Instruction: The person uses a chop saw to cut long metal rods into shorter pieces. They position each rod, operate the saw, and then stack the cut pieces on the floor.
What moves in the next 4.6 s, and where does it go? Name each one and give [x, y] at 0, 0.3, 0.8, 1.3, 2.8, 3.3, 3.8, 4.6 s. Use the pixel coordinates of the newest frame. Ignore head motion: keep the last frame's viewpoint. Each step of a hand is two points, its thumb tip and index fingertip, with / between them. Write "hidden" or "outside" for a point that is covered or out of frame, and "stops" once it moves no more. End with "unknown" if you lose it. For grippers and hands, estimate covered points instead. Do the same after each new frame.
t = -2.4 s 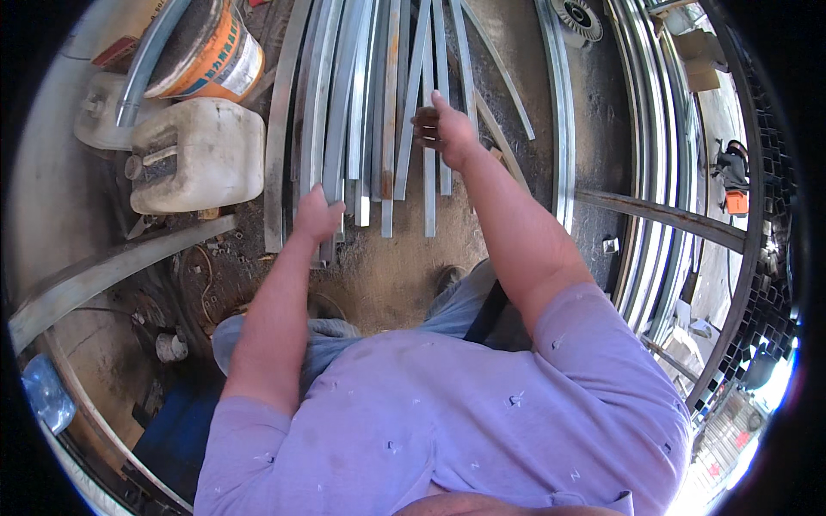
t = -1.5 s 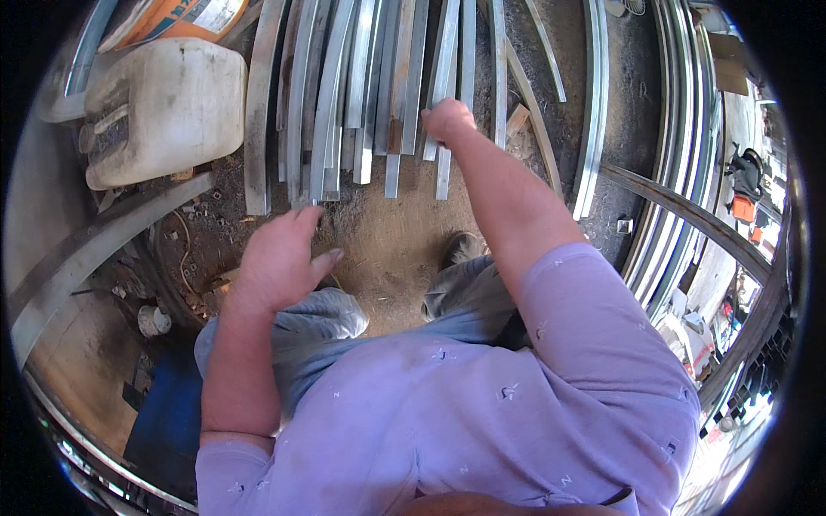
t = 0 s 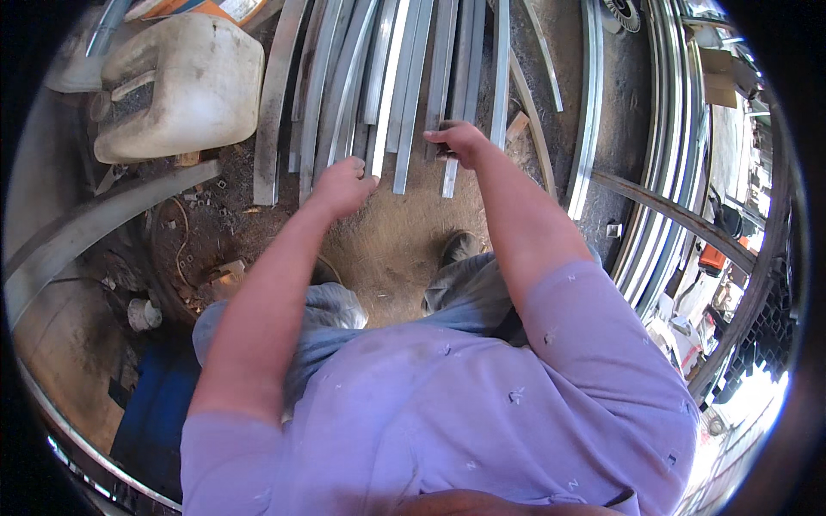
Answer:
galvanized square steel tube: [443, 58] [455, 59] [505, 43] [665, 27] outside [429, 45] [433, 60] [433, 60]
galvanized square steel tube: [391, 71] [392, 60] [449, 53] outside outside [415, 39] [417, 54] [417, 54]
rust-stained square steel tube: [430, 23] [430, 23] [430, 23] [430, 23] [430, 23] [430, 23] [430, 23] [489, 73]
gray square steel tube: hidden hidden [571, 36] [571, 36] [571, 36] [571, 36] [543, 65] [518, 69]
left hand: [376, 177]/[361, 169] [379, 160]/[366, 172] [438, 170]/[429, 176] [653, 75]/[599, 118] [413, 136]/[391, 151] [396, 205]/[370, 175] [385, 227]/[373, 171] [391, 238]/[381, 177]
right hand: [423, 133]/[427, 134] [439, 127]/[437, 126] [487, 120]/[473, 113] [702, 91]/[610, 76] [410, 137]/[402, 132] [398, 162]/[412, 161] [473, 142]/[492, 143] [448, 127]/[462, 126]

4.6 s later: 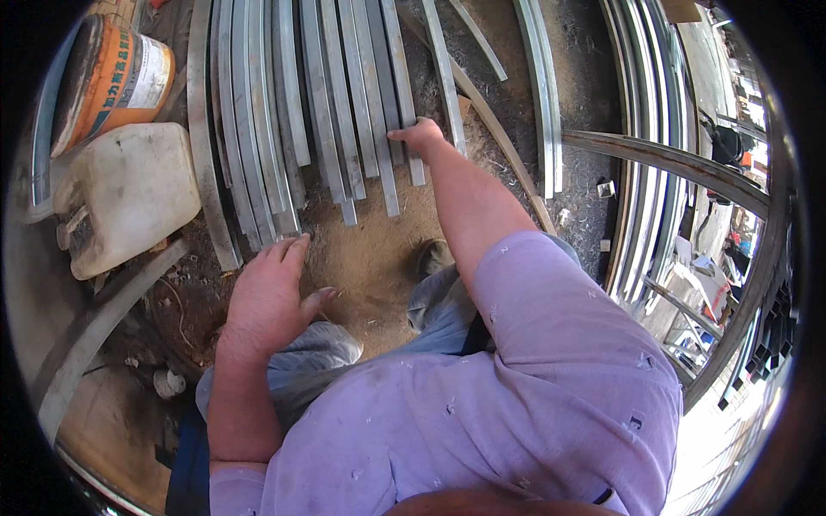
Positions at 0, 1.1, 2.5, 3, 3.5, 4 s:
rust-stained square steel tube: [399, 71] [337, 111] [362, 97] [364, 122] [375, 72] [396, 53]
gray square steel tube: [383, 71] [243, 157] [272, 118] [282, 171] [327, 106] [369, 70]
left hand: [324, 293]/[299, 235] [290, 187]/[316, 195] [199, 153]/[277, 174] [308, 161]/[339, 152] [379, 203]/[349, 206] [281, 238]/[257, 227]
right hand: [388, 136]/[406, 129] [291, 85]/[294, 109] outside [292, 3]/[269, 41] [377, 141]/[387, 138] [411, 143]/[429, 146]

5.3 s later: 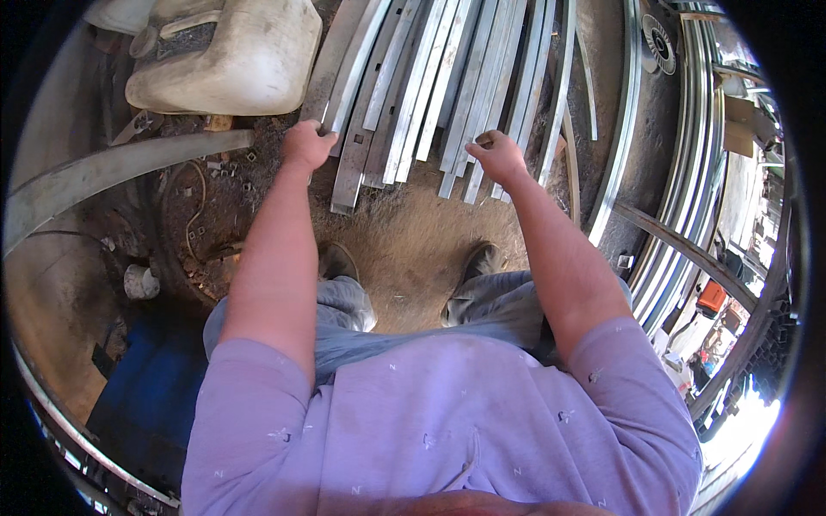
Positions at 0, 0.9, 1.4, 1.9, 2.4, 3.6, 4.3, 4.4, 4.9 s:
short silver square tube: [357, 58] [381, 26] stops
pair of shiny square steel tubes: [423, 77] [423, 77] [423, 77] [425, 86] [441, 58] outside hidden hidden hidden
left hand: [334, 135]/[322, 132] [356, 164]/[350, 161] [357, 162]/[350, 166] [395, 173]/[380, 167] [398, 125]/[398, 126] unknown
right hand: [467, 147]/[482, 144] [458, 158]/[471, 154] [437, 166]/[449, 163] [400, 167]/[396, 168] [422, 133]/[413, 135] unknown

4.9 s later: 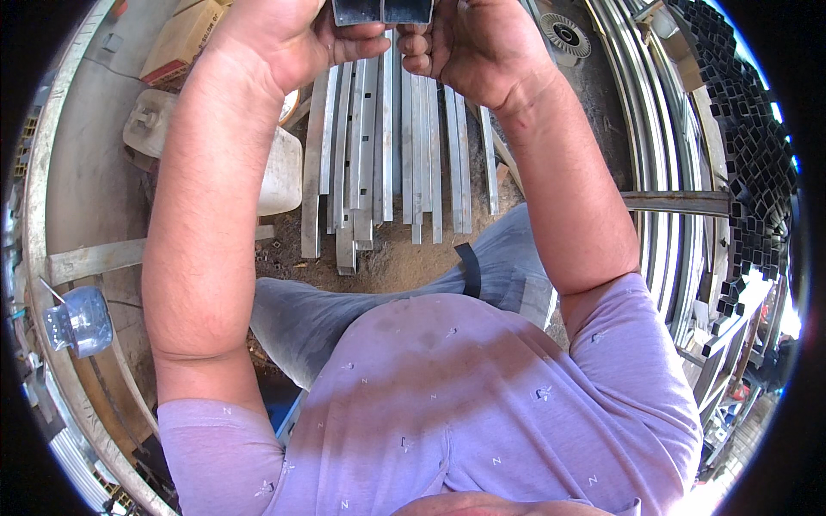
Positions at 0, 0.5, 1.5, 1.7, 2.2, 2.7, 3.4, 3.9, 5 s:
pair of shiny square steel tubes: [382, 9] [364, 88] [372, 106] [372, 106] [372, 106] hidden hidden hidden hidden
left hand: outside [379, 196]/[373, 183] [351, 215]/[332, 202] [336, 221]/[322, 196] [350, 263]/[338, 236] [387, 288]/[376, 272] [369, 448]/[353, 437] outside outside
right hand: outside/[406, 1] [363, 169]/[371, 197] [389, 227]/[411, 227] [384, 223]/[406, 222] [385, 212]/[404, 202] [391, 245]/[406, 231] [392, 245]/[411, 243] [366, 280]/[399, 256] outside

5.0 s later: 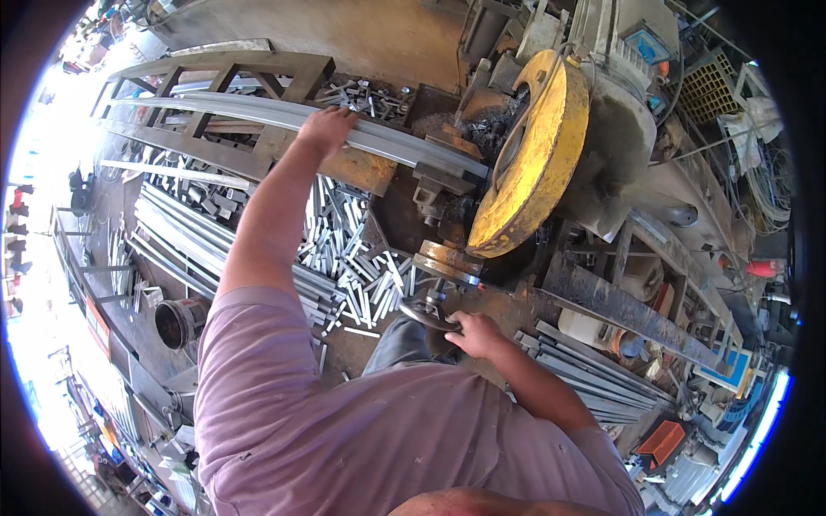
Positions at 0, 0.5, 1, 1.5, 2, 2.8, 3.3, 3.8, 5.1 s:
long galvanized square tube: [303, 124] [292, 122] [253, 138] [218, 224] [267, 232] [406, 246] [603, 277] [658, 345] [531, 458]
left hand: [342, 144]/[351, 120] [306, 134]/[319, 113] [269, 154]/[280, 135] [294, 243]/[302, 220] [270, 210]/[278, 210] [439, 378]/[497, 358] [649, 448]/[660, 413] [694, 448]/[684, 443] [525, 461]/[516, 454]
right hand: [448, 336]/[456, 319] [442, 337]/[451, 324] [451, 358]/[450, 327] [393, 322]/[398, 262] [497, 356]/[501, 327] [520, 406]/[529, 403] [478, 433]/[487, 430] [442, 433]/[446, 436] [393, 445]/[376, 449]

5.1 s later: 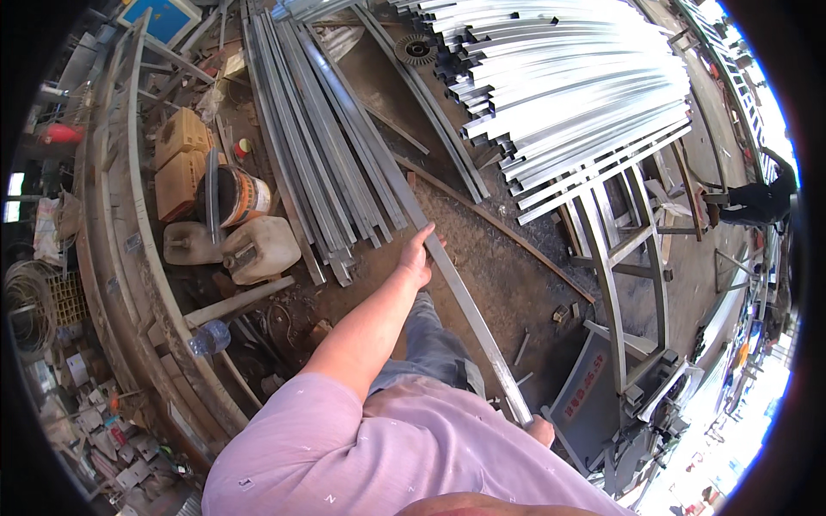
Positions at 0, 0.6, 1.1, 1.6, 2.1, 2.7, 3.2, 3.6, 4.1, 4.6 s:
long galvanized square tube: [419, 219] [444, 188] [443, 144] [425, 123] stops
left hand: [431, 225]/[436, 232] [452, 193]/[455, 198] [389, 279]/[385, 282] [353, 331]/[344, 331] [331, 337]/[323, 331] [268, 363]/[256, 355] [288, 350]/[278, 342] [295, 342]/[287, 336] [306, 361]/[298, 359] [352, 334]/[343, 328]
right hand: [514, 423]/[529, 425] [488, 359]/[503, 363] [474, 227]/[491, 222] [431, 301]/[445, 290] [440, 303]/[453, 298] [455, 303]/[466, 296] [486, 298]/[494, 301] [485, 280]/[495, 279] [455, 265]/[473, 259] [426, 275]/[442, 270]

